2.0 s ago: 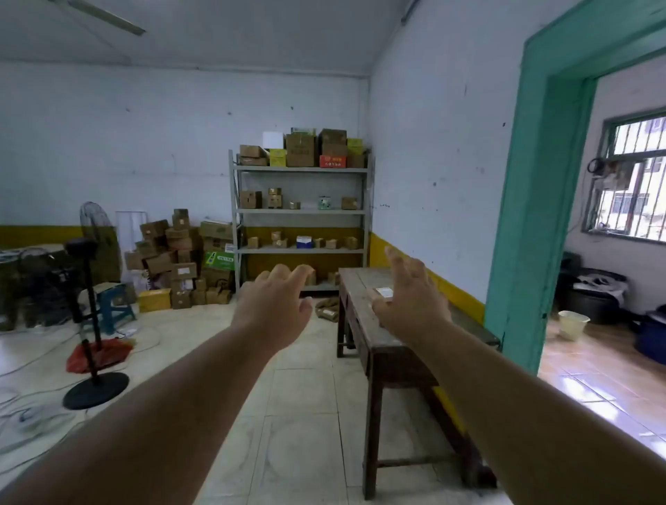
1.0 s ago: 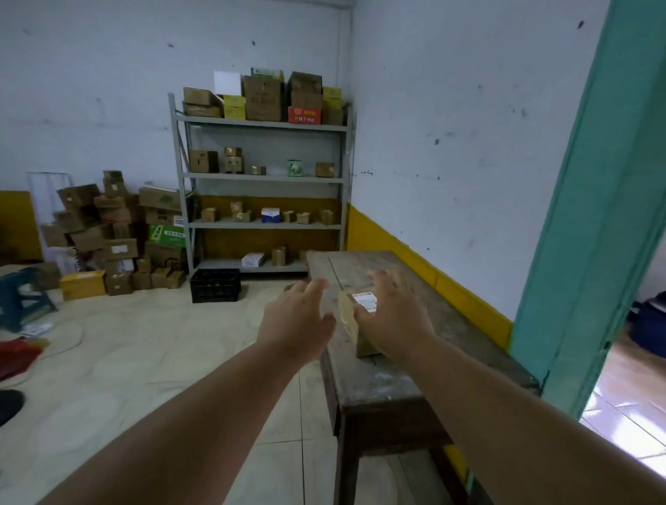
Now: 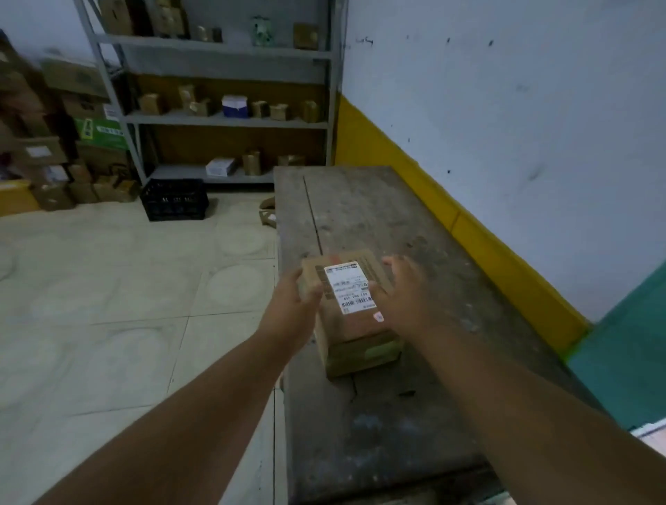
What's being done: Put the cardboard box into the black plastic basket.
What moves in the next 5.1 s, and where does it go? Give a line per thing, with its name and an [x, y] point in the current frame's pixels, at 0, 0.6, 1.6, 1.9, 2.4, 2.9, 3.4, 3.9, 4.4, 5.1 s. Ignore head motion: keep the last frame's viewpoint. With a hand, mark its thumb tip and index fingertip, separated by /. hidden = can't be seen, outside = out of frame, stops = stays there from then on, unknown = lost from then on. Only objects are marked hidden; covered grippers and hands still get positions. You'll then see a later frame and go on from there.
large cardboard box with white label and red tape: [351, 310] [346, 294] outside outside outside outside [51, 120] [85, 111] [102, 104] [135, 110]
left hand: [323, 284]/[316, 271] [316, 280]/[327, 282] outside outside outside outside [23, 108]/[23, 107] [63, 99]/[63, 100] [85, 94]/[86, 96] [120, 98]/[122, 101]
right hand: [370, 282]/[381, 258] [365, 277]/[361, 274] outside outside outside/[9, 137] outside [62, 105]/[68, 112] [93, 98]/[98, 104] [107, 94]/[110, 99] [140, 100]/[143, 105]

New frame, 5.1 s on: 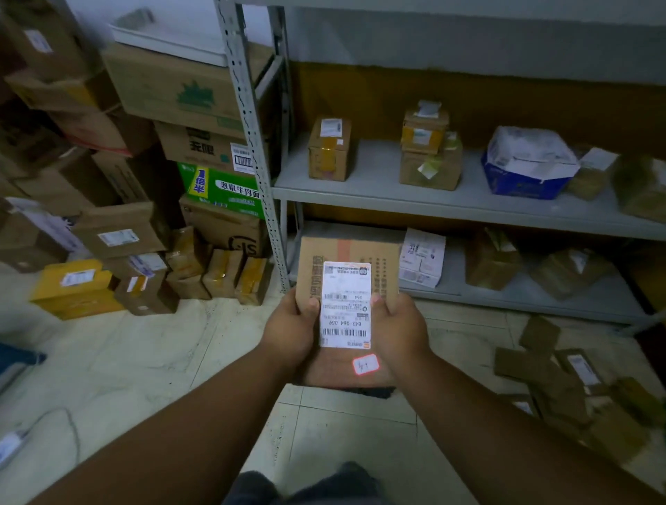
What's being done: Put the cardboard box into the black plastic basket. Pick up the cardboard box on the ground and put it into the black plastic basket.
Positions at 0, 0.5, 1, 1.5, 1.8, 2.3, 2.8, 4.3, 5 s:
large cardboard box with white label and red tape: [347, 310] [309, 250] [326, 304] [323, 338] [323, 346] [319, 344] [320, 344] [301, 275] hidden
left hand: [312, 295]/[312, 284] [291, 242]/[294, 240] [313, 303]/[311, 301] [317, 338]/[306, 321] [318, 349]/[308, 332] [324, 355]/[318, 333] [324, 357]/[321, 335] [343, 233]/[349, 231] [593, 338]/[598, 333]
right hand: [378, 292]/[380, 303] [333, 246]/[337, 256] [339, 300]/[341, 304] [335, 335]/[337, 338] [333, 342]/[335, 344] [329, 341]/[332, 342] [331, 343]/[333, 344] [364, 251]/[374, 250] [627, 387]/outside

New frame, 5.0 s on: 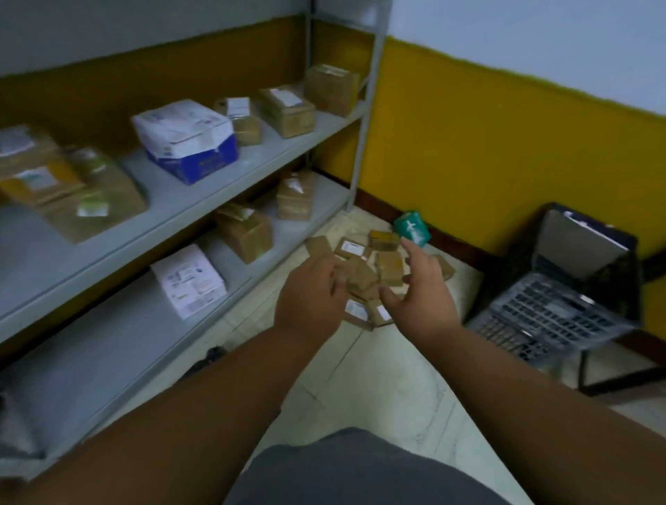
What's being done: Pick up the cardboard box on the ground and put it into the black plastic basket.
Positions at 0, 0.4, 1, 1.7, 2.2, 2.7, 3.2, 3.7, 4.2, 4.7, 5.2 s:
flat cardboard mailer box with white label: [330, 280] [330, 280] [330, 280] [330, 280] [331, 282] [332, 274] [335, 201] [300, 167] [234, 253] [86, 326] [40, 341]
left hand: [339, 274]/[339, 265] [379, 229]/[381, 225] [373, 177]/[372, 165] [346, 241]/[338, 229] [323, 275]/[317, 268] [328, 256]/[327, 261] [336, 172]/[328, 193] [288, 147]/[283, 158] [204, 232]/[159, 209] [52, 374]/[44, 390] outside
right hand: [379, 287]/[402, 237] [402, 237]/[426, 197] [384, 179]/[401, 152] [348, 234]/[355, 227] [336, 282]/[338, 288] [346, 258]/[343, 271] [355, 173]/[342, 187] [314, 130]/[315, 148] [206, 223]/[219, 225] [89, 306]/[97, 307] [63, 307]/[67, 317]

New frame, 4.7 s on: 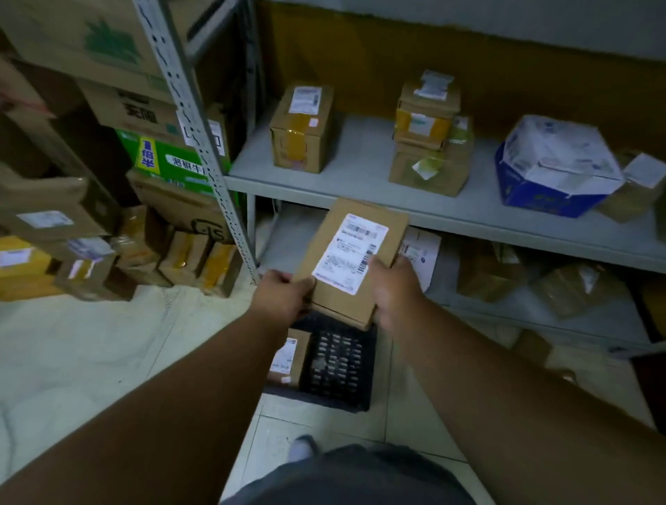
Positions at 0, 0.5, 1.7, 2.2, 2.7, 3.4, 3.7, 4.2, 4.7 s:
flat cardboard mailer box with white label: [351, 260] [328, 250] [326, 355] [323, 363] [323, 359] stops
left hand: [313, 277]/[301, 280] [298, 253]/[285, 226] [328, 366]/[334, 354] unknown
right hand: [368, 255]/[369, 257] [359, 245]/[353, 251] [336, 354]/[334, 358] [331, 370]/[335, 366] [329, 371]/[334, 367] [354, 352]/[360, 334] [383, 332]/[401, 319] [577, 425]/[612, 414] outside

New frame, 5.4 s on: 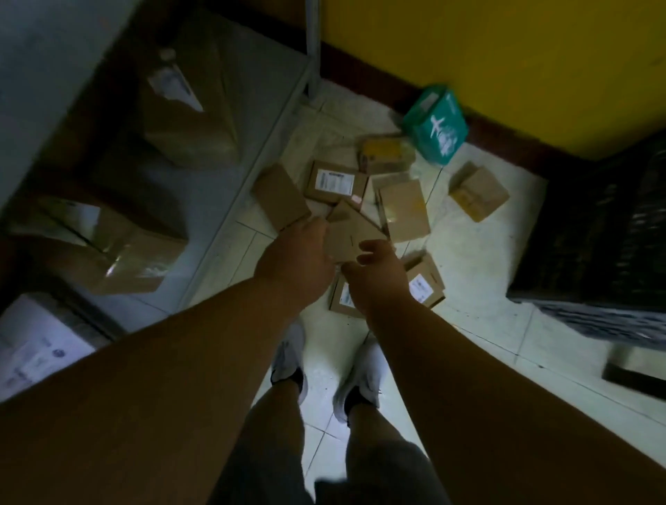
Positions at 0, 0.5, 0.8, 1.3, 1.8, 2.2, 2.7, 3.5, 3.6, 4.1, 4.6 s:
flat cardboard mailer box with white label: [339, 242] [339, 242] [325, 233] [309, 247] [242, 354] [209, 503] outside outside [209, 496] outside outside
left hand: [330, 252]/[327, 226] [321, 266]/[314, 236] [323, 269]/[322, 235] [302, 250]/[294, 237] [227, 357]/[207, 364] outside outside outside unknown
right hand: [345, 262]/[358, 244] [332, 266]/[335, 271] [334, 248]/[336, 253] [312, 237]/[330, 235] [248, 317]/[250, 306] [183, 490]/[180, 476] outside [214, 495]/[220, 476] [216, 496]/[221, 480] unknown

